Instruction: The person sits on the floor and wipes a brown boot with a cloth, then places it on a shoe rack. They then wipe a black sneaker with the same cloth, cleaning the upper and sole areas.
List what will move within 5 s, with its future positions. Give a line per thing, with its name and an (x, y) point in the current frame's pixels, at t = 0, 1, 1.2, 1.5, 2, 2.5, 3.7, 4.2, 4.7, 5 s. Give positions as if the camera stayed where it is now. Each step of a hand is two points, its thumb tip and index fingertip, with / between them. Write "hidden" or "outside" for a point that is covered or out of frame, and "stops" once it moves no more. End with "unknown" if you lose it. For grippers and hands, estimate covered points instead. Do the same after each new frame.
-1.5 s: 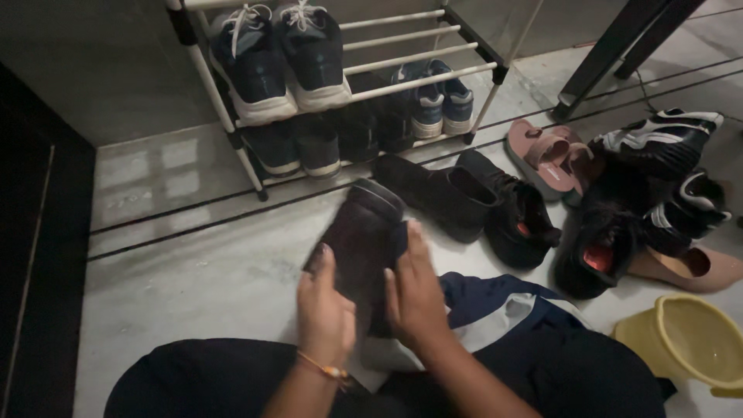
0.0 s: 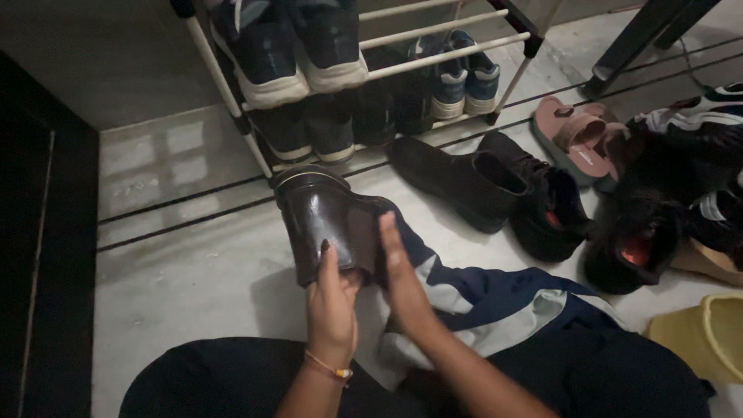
brown leather ankle boot: (331, 226) (352, 252) (362, 258) (366, 250) (363, 245) (363, 244) (362, 248) (364, 255) (368, 231) (364, 212)
navy and grey cloth: (482, 302) (485, 307) (494, 307) (492, 299) (472, 288) (467, 278) (464, 298) (462, 313) (456, 305) (465, 292)
left hand: (326, 243)/(350, 240) (341, 250)/(328, 260) (355, 252)/(340, 256) (359, 241)/(347, 246) (355, 220)/(357, 244) (348, 215)/(359, 242) (338, 215)/(344, 222) (309, 303)/(280, 230) (337, 253)/(314, 241) (348, 219)/(343, 209)
right hand: (396, 255)/(389, 217) (388, 304)/(388, 267) (419, 296)/(412, 280) (473, 256)/(461, 236) (367, 274)/(373, 232) (373, 269)/(362, 237) (383, 250)/(382, 219) (397, 251)/(397, 220) (448, 217)/(446, 196) (403, 233)/(392, 194)

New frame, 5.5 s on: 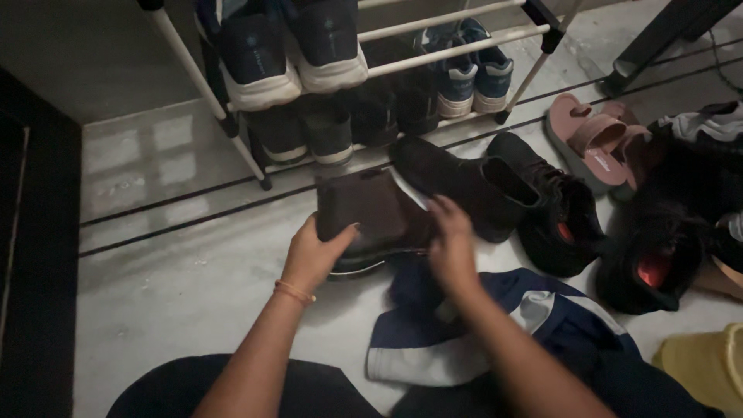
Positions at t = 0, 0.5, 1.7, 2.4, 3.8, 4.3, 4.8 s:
brown leather ankle boot: (374, 223) (365, 219) (398, 210) (378, 224) (361, 264) (385, 277) (365, 264)
navy and grey cloth: (464, 325) (467, 324) (476, 320) (461, 328) (457, 337) (462, 347) (461, 353)
left hand: (354, 230)/(341, 223) (333, 215)/(331, 218) (339, 218)/(347, 210) (323, 214)/(332, 216) (300, 252)/(304, 254) (328, 285)/(345, 286) (321, 280)/(301, 246)
right hand: (443, 239)/(432, 196) (452, 234)/(445, 190) (381, 260)/(349, 227) (443, 234)/(436, 194) (438, 268)/(412, 236) (445, 299)/(414, 253) (427, 309)/(382, 275)

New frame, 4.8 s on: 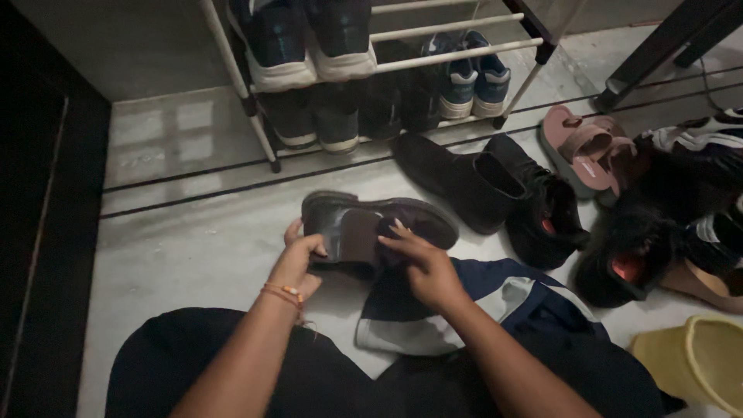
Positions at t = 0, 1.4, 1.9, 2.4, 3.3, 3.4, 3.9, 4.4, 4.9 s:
brown leather ankle boot: (366, 235) (362, 240) (364, 240) (366, 242) (363, 238) (369, 231) (367, 236) (362, 220) (363, 216)
navy and grey cloth: (447, 311) (439, 290) (436, 295) (426, 293) (428, 282) (430, 281) (429, 290) (438, 302) (447, 312)
left hand: (325, 244)/(308, 214) (306, 219)/(326, 235) (310, 219)/(329, 236) (310, 220)/(322, 230) (323, 219)/(338, 223) (319, 216)/(340, 219) (321, 216)/(340, 221) (313, 222)/(337, 223) (295, 227)/(320, 239)
right hand: (419, 273)/(380, 240) (415, 235)/(383, 198) (427, 230)/(408, 189) (420, 224)/(397, 187) (374, 228)/(362, 197) (372, 261)/(337, 232) (396, 237)/(374, 204) (435, 241)/(428, 217) (480, 252)/(485, 216)

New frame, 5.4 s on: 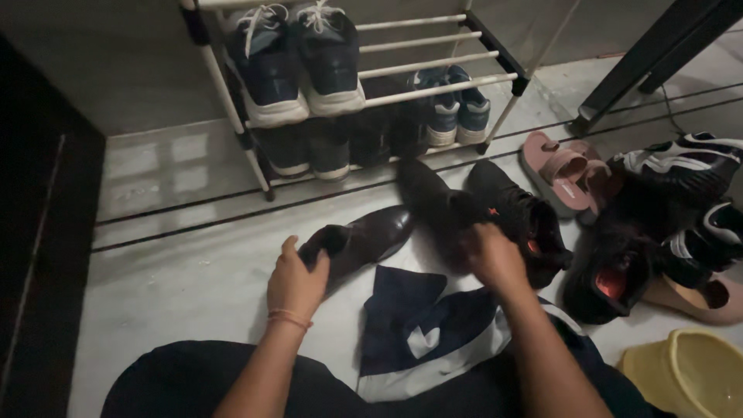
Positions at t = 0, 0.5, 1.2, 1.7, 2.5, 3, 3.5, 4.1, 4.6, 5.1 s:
brown leather ankle boot: (358, 242) (343, 239) (341, 242) (339, 252) (344, 246) (349, 246) (352, 260) (380, 289) (439, 171) (400, 84)
brown leather ankle boot: (441, 215) (391, 228) (397, 250) (397, 250) (395, 244) (398, 237) (399, 240) (423, 253) (496, 122) (451, 70)
navy and grey cloth: (430, 334) (430, 334) (452, 355) (521, 357) (535, 380) stops
left hand: (321, 254)/(292, 240) (326, 264)/(321, 245) (339, 265)/(322, 244) (371, 315)/(361, 287) (374, 309)/(342, 268) (345, 284)/(332, 272) (334, 286)/(336, 286) (336, 286)/(339, 287) (337, 282)/(348, 291) (357, 257)/(360, 264)
right hand: (465, 243)/(470, 236) (398, 278)/(405, 269) (405, 324)/(433, 302) (522, 314)/(518, 306) (418, 306)/(414, 286) (360, 306)/(383, 256) (386, 279)/(394, 269) (442, 287)/(443, 277) (523, 165)/(512, 140) (453, 44)/(456, 35)

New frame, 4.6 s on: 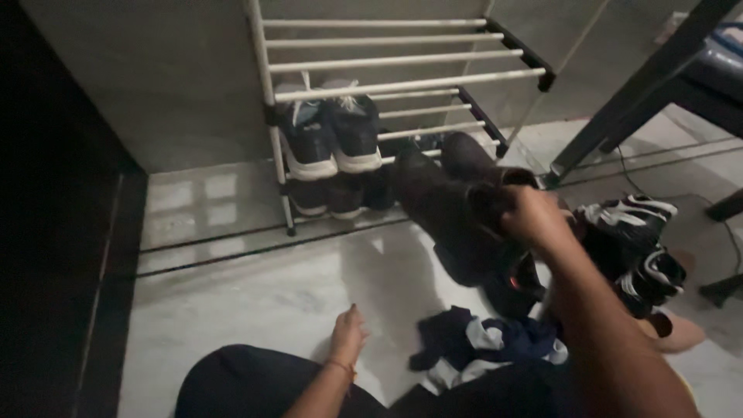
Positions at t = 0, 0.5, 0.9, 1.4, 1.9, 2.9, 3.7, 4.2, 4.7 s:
brown leather ankle boot: (447, 215) (414, 146) (409, 138) (398, 121) (402, 125) stops
brown leather ankle boot: (488, 180) (452, 136) (445, 136) (446, 126) stops
black sneaker with orange insole: (511, 284) (511, 284) (511, 284) (511, 284) (511, 284) (500, 246) (426, 272) (402, 274) (370, 268)
black sneaker with orange insole: (586, 289) (586, 289) (586, 289) (586, 289) (586, 289) (586, 289) (589, 282) (470, 255) (422, 258)
left hand: (353, 304)/(361, 314) (372, 283)/(373, 290) (382, 272)/(377, 282) (385, 283)/(380, 290) (385, 280)/(379, 287) (391, 307)/(383, 309) (442, 313)/(439, 291) (461, 292)/(448, 272) (401, 322)/(378, 302)
right hand: (508, 214)/(500, 195) (456, 121)/(457, 114) (441, 120)/(438, 108) (430, 136)/(467, 105) (393, 153)/(431, 131) (496, 273)/(514, 260) (570, 312)/(585, 301) (507, 289)/(509, 275) (473, 283)/(468, 274)

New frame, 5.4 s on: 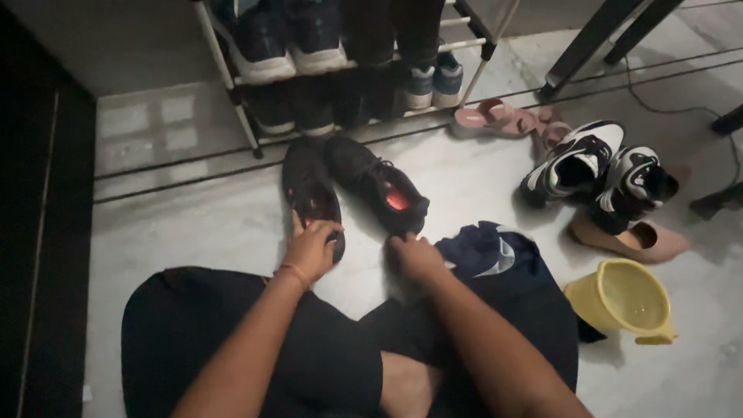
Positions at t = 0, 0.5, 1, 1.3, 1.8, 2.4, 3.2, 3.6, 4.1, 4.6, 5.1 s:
navy and grey cloth: (464, 258) (465, 246) (448, 240) (439, 246) (441, 250) (432, 247) (445, 262) (449, 263) (447, 266) (453, 263) (453, 263)
black sneaker with orange insole: (311, 195) (293, 202) stops
black sneaker with orange insole: (376, 186) (376, 186) (373, 177) (386, 193) (383, 201) (372, 206) (373, 192) (374, 189) (373, 193) (379, 188) (386, 188)
left hand: (334, 243)/(342, 231) (349, 255)/(350, 221) (427, 226)/(405, 198) (375, 228)/(357, 217) (374, 232)/(329, 211) (341, 202)/(343, 212) (345, 189)/(346, 205) (340, 189)/(342, 199) (341, 186)/(336, 203) (342, 186)/(335, 195) (349, 189)/(341, 194)
right hand: (409, 264)/(398, 245) (484, 196)/(487, 179) (494, 184)/(498, 177) (476, 189)/(472, 176) (444, 205)/(446, 193) (428, 183)/(426, 165) (381, 197)/(379, 176) (362, 232)/(347, 216) (392, 198)/(383, 184) (370, 218)/(359, 204) (376, 224)/(361, 204)

